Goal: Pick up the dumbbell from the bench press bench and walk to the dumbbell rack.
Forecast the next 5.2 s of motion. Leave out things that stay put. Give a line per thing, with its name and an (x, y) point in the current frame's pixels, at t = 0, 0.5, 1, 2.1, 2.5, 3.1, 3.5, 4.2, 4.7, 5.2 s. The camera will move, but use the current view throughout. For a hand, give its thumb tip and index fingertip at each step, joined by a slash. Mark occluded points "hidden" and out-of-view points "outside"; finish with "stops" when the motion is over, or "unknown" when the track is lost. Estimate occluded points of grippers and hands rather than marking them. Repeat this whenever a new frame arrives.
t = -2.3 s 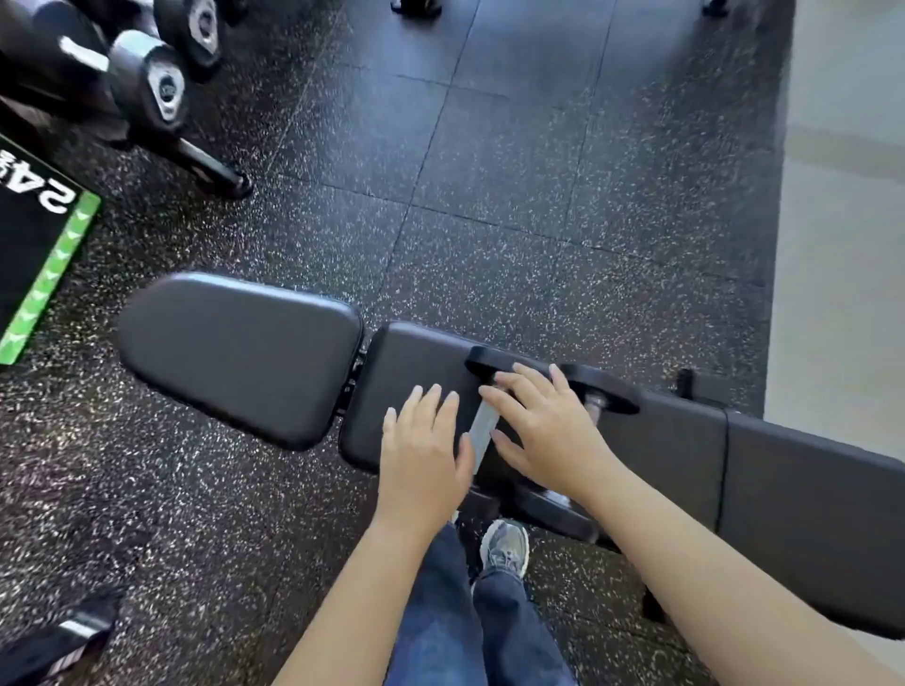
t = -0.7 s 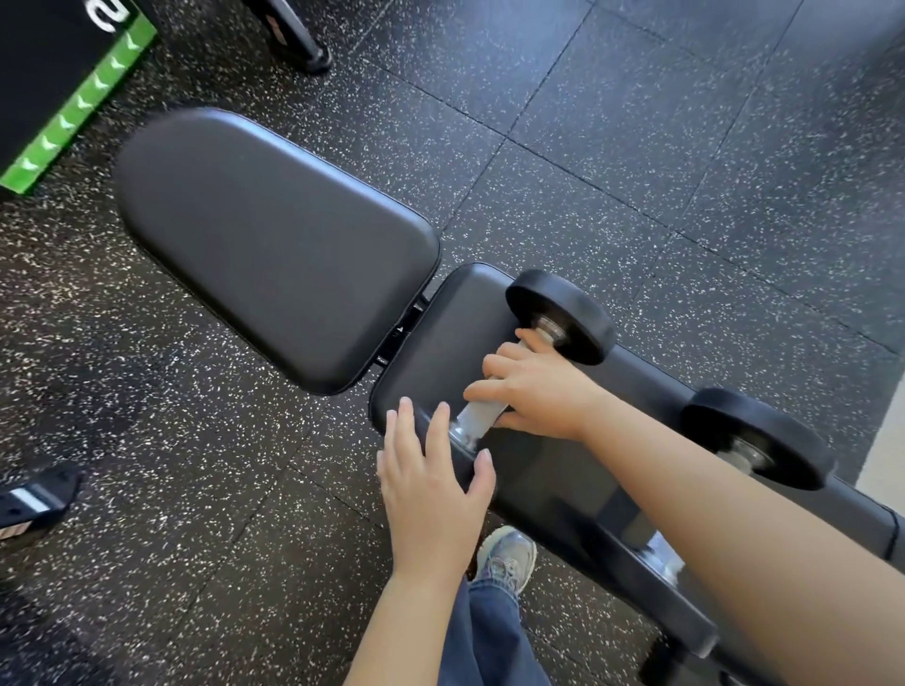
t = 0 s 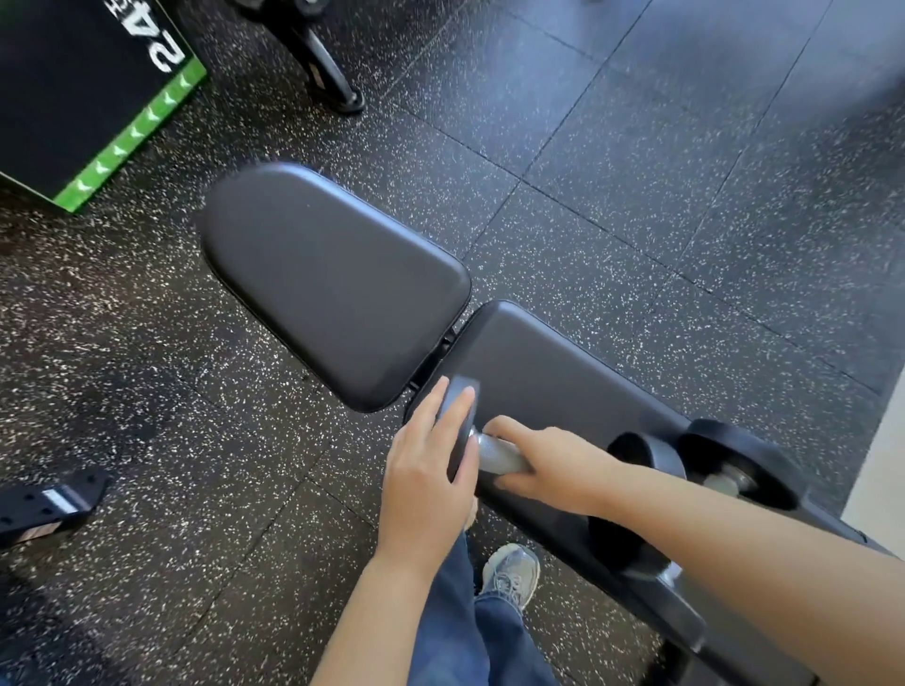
black dumbbell with thin heads, marked 2: (537, 467) (562, 569) hidden hidden hidden outside outside outside outside outside
left hand: (473, 433)/(471, 383) (462, 391)/(462, 305) unknown
right hand: (492, 477)/(481, 431) (504, 534)/(483, 398) unknown

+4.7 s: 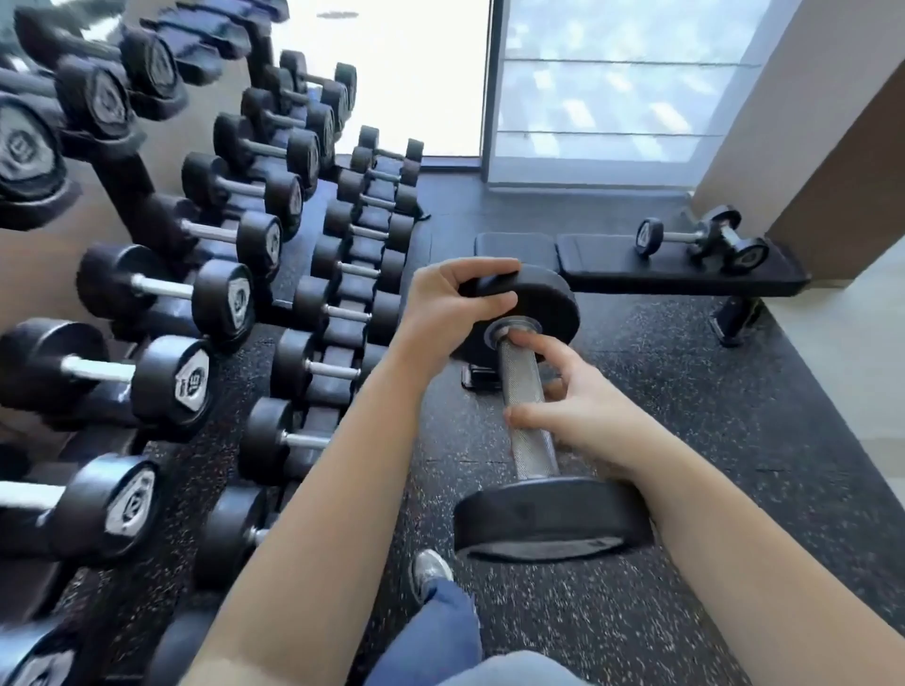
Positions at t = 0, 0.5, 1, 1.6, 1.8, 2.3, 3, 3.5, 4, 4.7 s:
black dumbbell with thin heads, marked 2: (526, 410) (442, 208) (487, 115) (455, 78) (419, 65) (387, 46) (424, 15) outside outside outside
left hand: (512, 305)/(516, 263) (431, 134)/(432, 102) (472, 65)/(469, 40) (439, 38)/(437, 17) (405, 29)/(404, 9) (374, 14)/outside outside outside outside outside
right hand: (506, 412)/(500, 331) (425, 201)/(424, 153) (473, 113)/(468, 76) (446, 77)/(437, 48) (412, 64)/(403, 37) (380, 46)/(371, 19) (418, 15)/outside outside outside outside

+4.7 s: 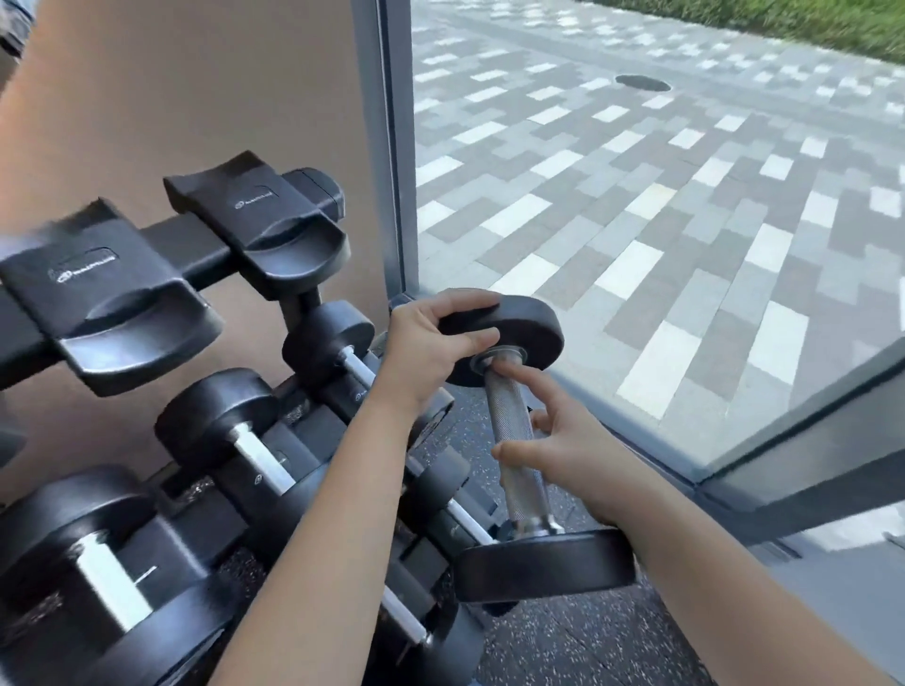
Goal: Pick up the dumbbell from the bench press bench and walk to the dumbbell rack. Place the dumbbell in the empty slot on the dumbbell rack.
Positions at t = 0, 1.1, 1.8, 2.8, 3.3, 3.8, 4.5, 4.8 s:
black dumbbell with thin heads, marked 2: (515, 446) (337, 260) (282, 200) (246, 174) stops
left hand: (499, 337)/(500, 296) (290, 195)/(278, 161) (258, 200)/(250, 175) (265, 220)/(246, 181) (266, 227)/(244, 191) (261, 245)/(243, 220) (269, 230)/(249, 199) (273, 219)/(249, 197)
right hand: (489, 445)/(485, 362) (324, 264)/(292, 217) (265, 202)/(238, 155) (241, 185)/(219, 155) (296, 194)/(287, 172) (285, 206)/(272, 171) (301, 203)/(289, 168) (309, 212)/(299, 176)

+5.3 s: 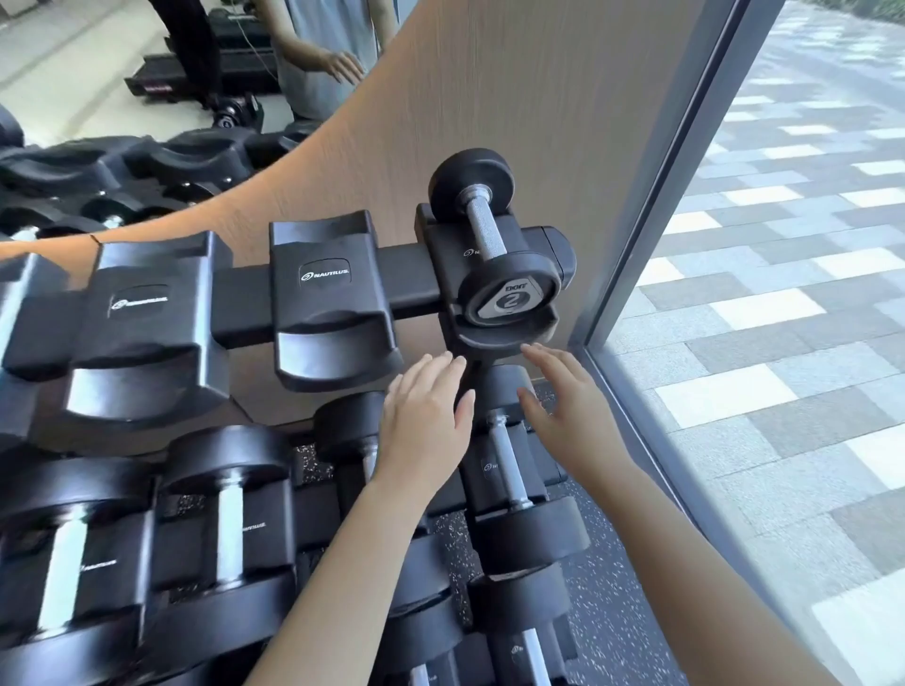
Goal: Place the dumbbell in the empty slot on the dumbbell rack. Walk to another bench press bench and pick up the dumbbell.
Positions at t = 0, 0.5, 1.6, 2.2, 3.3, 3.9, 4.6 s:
left hand: (467, 392)/(458, 370) (424, 505)/(412, 475) outside unknown
right hand: (520, 389)/(521, 349) (459, 519)/(459, 467) outside outside unknown

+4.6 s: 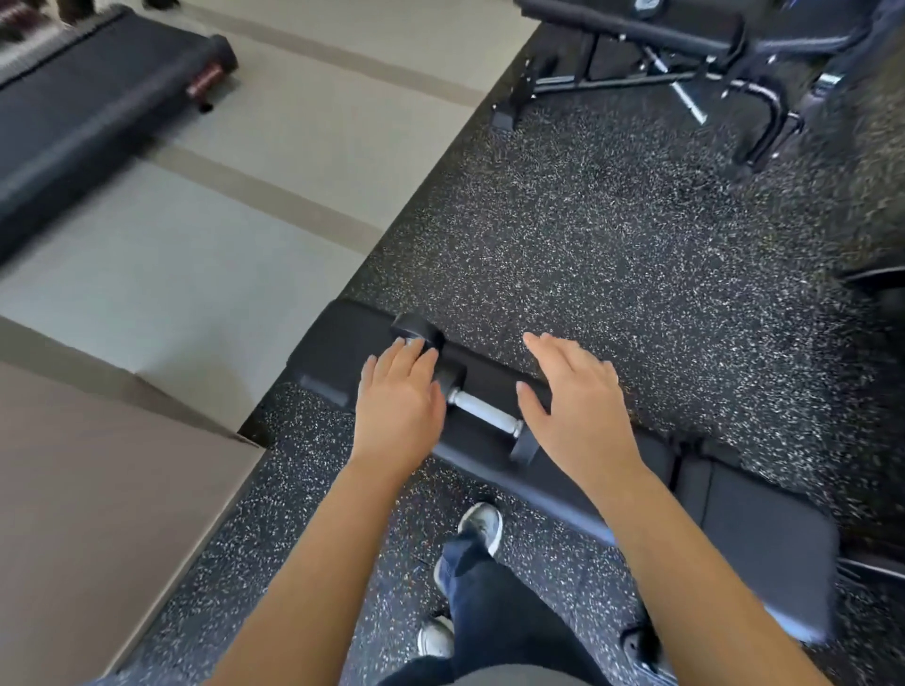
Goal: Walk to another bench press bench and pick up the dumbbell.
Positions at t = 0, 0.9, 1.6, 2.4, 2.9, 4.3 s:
black dumbbell with thicker heads: (485, 412) (485, 412) (485, 412) (488, 409) (484, 415) (526, 388)
left hand: (427, 387)/(425, 358) (448, 330)/(449, 320) (445, 404)/(450, 377) (451, 395)/(454, 364) (446, 401)/(451, 368) (558, 302)/(596, 258)
right hand: (523, 383)/(528, 335) (480, 330)/(494, 312) (466, 390)/(475, 370) (468, 408)/(464, 387) (467, 418)/(461, 395) (514, 371)/(552, 326)

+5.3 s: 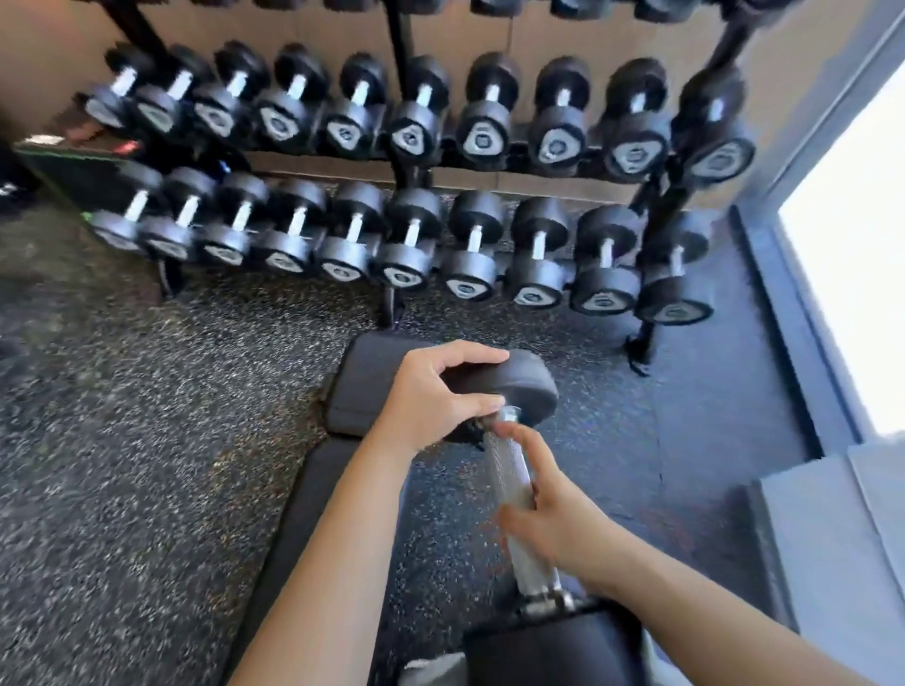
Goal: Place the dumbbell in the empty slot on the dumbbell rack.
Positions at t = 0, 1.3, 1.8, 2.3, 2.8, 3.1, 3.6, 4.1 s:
black dumbbell with thicker heads: (520, 512) (595, 208) (573, 138) (566, 95) (530, 89) (482, 68) (459, 43) (482, 1)
left hand: (502, 402)/(510, 355) (596, 153)/(602, 127) (575, 88)/(578, 69) (561, 57)/(563, 38) (531, 51)/(532, 34) (484, 37)/(485, 21) (466, 20)/(468, 1) outside
right hand: (505, 505)/(481, 431) (579, 222)/(578, 166) (560, 147)/(557, 106) (555, 108)/(548, 68) (520, 97)/(516, 66) (472, 77)/(471, 46) (452, 58)/(454, 27) (473, 2)/outside

